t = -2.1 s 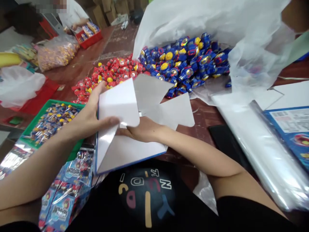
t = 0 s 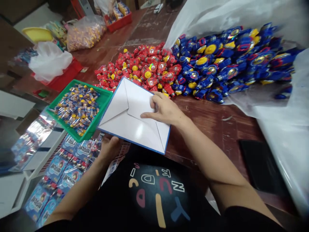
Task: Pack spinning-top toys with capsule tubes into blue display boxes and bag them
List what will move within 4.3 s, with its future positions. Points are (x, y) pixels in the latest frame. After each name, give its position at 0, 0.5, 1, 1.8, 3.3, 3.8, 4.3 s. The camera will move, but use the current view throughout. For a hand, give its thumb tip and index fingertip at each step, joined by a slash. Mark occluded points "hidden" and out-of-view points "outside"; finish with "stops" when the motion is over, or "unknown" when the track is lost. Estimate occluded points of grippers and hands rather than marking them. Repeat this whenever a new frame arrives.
blue cardboard display box: (135, 117) (166, 109) (215, 96) (180, 111) (164, 100) stops
red spinning-top toy: hidden hidden hidden hidden hidden (132, 77) (144, 97)
yellow-capped capsule tube: hidden hidden hidden hidden hidden (104, 102) (136, 109)

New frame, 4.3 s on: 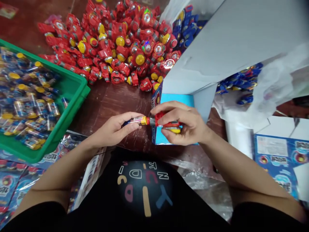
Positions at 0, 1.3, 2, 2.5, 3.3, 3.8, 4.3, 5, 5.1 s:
blue cardboard display box: (180, 106) (182, 116) (186, 118) (186, 118) (186, 118) (186, 118) (186, 118) (182, 121) (177, 122)
red spinning-top toy: (166, 121) (169, 98) hidden hidden (173, 97) stops
red spinning-top toy: hidden hidden hidden hidden (176, 144) (173, 135) (188, 139) (177, 107) (174, 108)
yellow-capped capsule tube: hidden hidden hidden (56, 92) (140, 137) (152, 138) (155, 143) (165, 114) (162, 113)
left hand: (140, 126)/(145, 119) (164, 142)/(173, 140) unknown
right hand: (161, 131)/(159, 125) (165, 103)/(164, 96) (127, 89)/(134, 89) unknown

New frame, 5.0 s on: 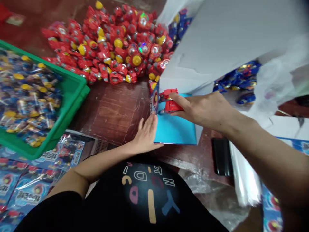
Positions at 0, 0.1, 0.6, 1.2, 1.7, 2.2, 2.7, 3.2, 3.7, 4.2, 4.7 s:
blue cardboard display box: (178, 119) (174, 120) (175, 113) (175, 113) (175, 113) (175, 113) (175, 113) (178, 112) (170, 126) stops
red spinning-top toy: (173, 105) (170, 106) (167, 108) stops
red spinning-top toy: hidden hidden hidden (131, 69) (138, 118) (153, 135) (174, 136) (173, 128) (167, 122) stops
red spinning-top toy: hidden hidden hidden hidden hidden hidden hidden hidden (100, 78) (123, 87) (147, 124)
yellow-capped capsule tube: hidden hidden hidden (53, 86) (110, 119) (134, 135) (154, 138) (160, 126) hidden hidden hidden
yellow-capped capsule tube: hidden hidden hidden hidden hidden hidden hidden hidden hidden (76, 93) (124, 129)
left hand: (162, 145)/(155, 114) (163, 146)/(155, 114) (148, 135)/(141, 106) (64, 92)/(56, 84) (115, 124)/(119, 116) (131, 139)/(138, 132) (146, 139)/(160, 133) (162, 144)/(157, 115) (57, 82)/(59, 86) (70, 95)/(67, 92) (125, 132)/(130, 119)
right hand: (172, 114)/(171, 95) (172, 115)/(168, 97) (160, 118)/(162, 92) (128, 80)/(131, 69) (132, 125)/(133, 114) (151, 132)/(151, 131) (180, 143)/(176, 124) (188, 129)/(168, 123) (106, 87)/(95, 83) (118, 97)/(107, 81) (135, 135)/(141, 118)

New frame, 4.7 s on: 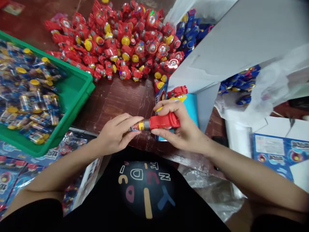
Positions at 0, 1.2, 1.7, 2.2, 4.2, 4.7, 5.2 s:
blue cardboard display box: (184, 110) (192, 119) (192, 115) (147, 105) (156, 107) stops
red spinning-top toy: (163, 122) (185, 150) (141, 139) stops
red spinning-top toy: hidden hidden hidden hidden hidden (174, 70) (183, 88)
yellow-capped capsule tube: (137, 126) (172, 141) (172, 138) hidden hidden hidden hidden
left hand: (138, 129)/(144, 116) (176, 153)/(169, 130) (167, 117)/(168, 94) (115, 112)/(115, 93) unknown
right hand: (152, 132)/(159, 116) (182, 147)/(175, 143) (227, 105)/(200, 86) (142, 92)/(134, 84) (181, 79)/(179, 64) (171, 75)/(176, 70) (188, 82)/(186, 76)

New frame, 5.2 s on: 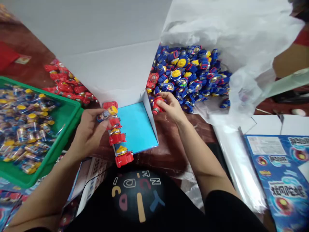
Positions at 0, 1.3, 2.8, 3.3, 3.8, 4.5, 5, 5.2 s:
blue cardboard display box: (134, 124) (134, 124) hidden (109, 125) (110, 121) stops
red spinning-top toy: (158, 105) (166, 131) (154, 149) (133, 144) stops
red spinning-top toy: hidden hidden hidden (140, 101) (139, 109) (137, 131) (142, 125) (144, 123)
yellow-capped capsule tube: hidden hidden hidden hidden hidden (108, 136) (113, 129) (118, 131)
right hand: (160, 101)/(161, 94) (159, 141)/(158, 111) (156, 144)/(150, 145) (140, 107)/(137, 93) unknown

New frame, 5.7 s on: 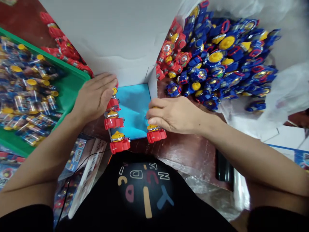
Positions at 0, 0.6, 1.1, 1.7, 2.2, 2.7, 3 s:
blue spinning-top toy: (173, 90) (171, 91) (189, 92) (155, 107) (155, 96) (141, 83) (133, 95)
yellow-capped capsule tube: hidden (48, 99) (72, 103) (130, 112) (123, 110) hidden hidden
left hand: (112, 91)/(118, 82) (50, 101)/(44, 96) unknown
right hand: (148, 123)/(150, 119) (164, 103)/(163, 88) (180, 103)/(179, 82) (150, 107)/(147, 101) (157, 104)/(150, 96) (141, 86)/(136, 67) (133, 96)/(124, 84)

